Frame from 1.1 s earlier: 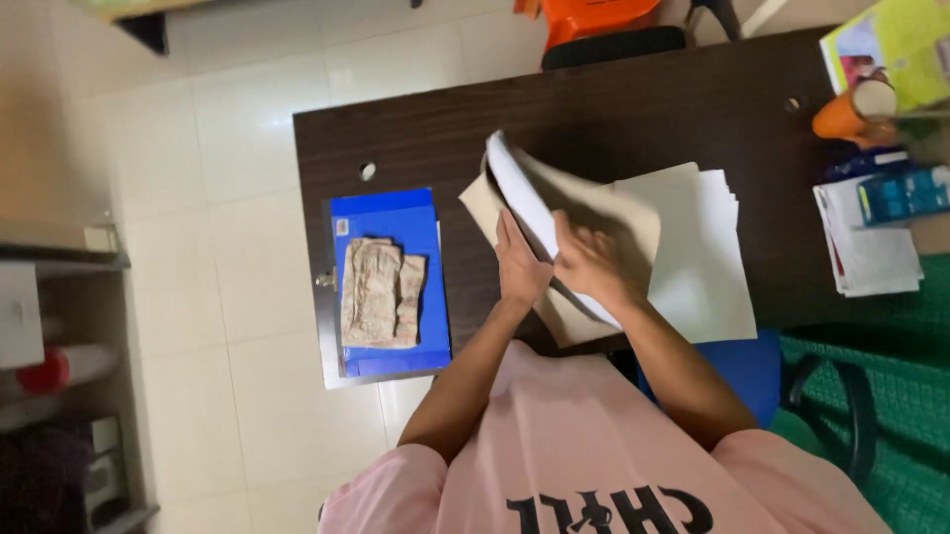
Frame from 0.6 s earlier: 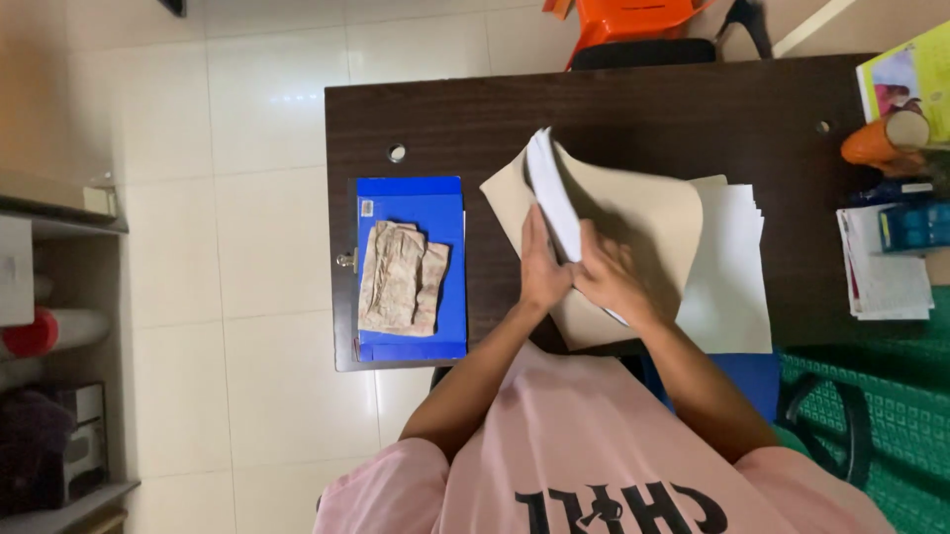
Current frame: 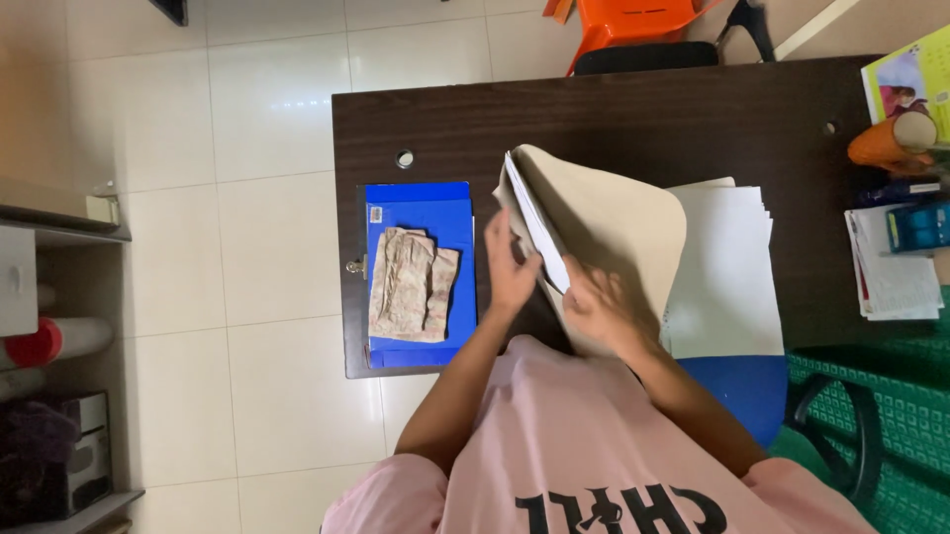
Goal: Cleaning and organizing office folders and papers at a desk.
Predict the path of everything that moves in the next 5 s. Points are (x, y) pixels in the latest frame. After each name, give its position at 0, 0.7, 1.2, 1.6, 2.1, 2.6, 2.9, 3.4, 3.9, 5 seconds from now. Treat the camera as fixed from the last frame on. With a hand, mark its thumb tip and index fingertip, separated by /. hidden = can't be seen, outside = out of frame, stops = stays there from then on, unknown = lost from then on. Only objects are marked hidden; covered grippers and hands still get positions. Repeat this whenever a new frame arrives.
large beige envelope: (601, 245) (599, 262) (593, 257) (560, 277) (497, 211) (444, 230) (453, 259) (484, 222) (488, 229) (508, 256)
stack of white paper sheets: (543, 237) (562, 247) (554, 249) (588, 231) (736, 147) (583, 225) (578, 219) (581, 182) stops
left hand: (536, 254)/(504, 204) (494, 185)/(496, 171) (491, 180)/(491, 176) (484, 201)/(484, 184) (454, 142)/(473, 119) (406, 150)/(414, 134) (355, 166)/(389, 141) (446, 176)/(470, 142) (482, 184)/(497, 161) (479, 190)/(490, 171)
right hand: (570, 294)/(566, 258) (611, 299)/(617, 266) (605, 291)/(602, 254) (661, 277)/(666, 261) (760, 201)/(791, 152) (618, 236)/(615, 218) (627, 213)/(641, 188) (461, 252)/(465, 213) (462, 270)/(465, 252) (544, 300)/(559, 279)

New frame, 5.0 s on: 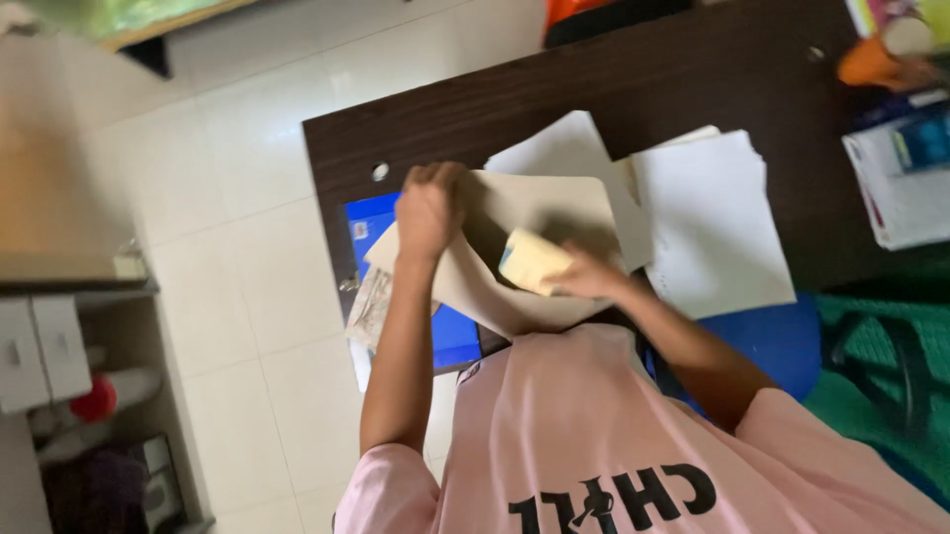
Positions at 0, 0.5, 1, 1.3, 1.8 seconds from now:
large beige envelope: (497, 252) (564, 230) (584, 229) (599, 222) (680, 230)
small yellow paper packets: (534, 263) (785, 216) (879, 218) (872, 217) (924, 211)
left hand: (455, 193)/(461, 171) (503, 184)/(518, 146) (510, 172)/(524, 150) (535, 156)/(547, 142) (647, 161)/(675, 130)
right hand: (548, 285)/(560, 260) (778, 226)/(781, 228) (854, 235)/(865, 230) (847, 228)/(868, 228) (823, 217)/(840, 210)

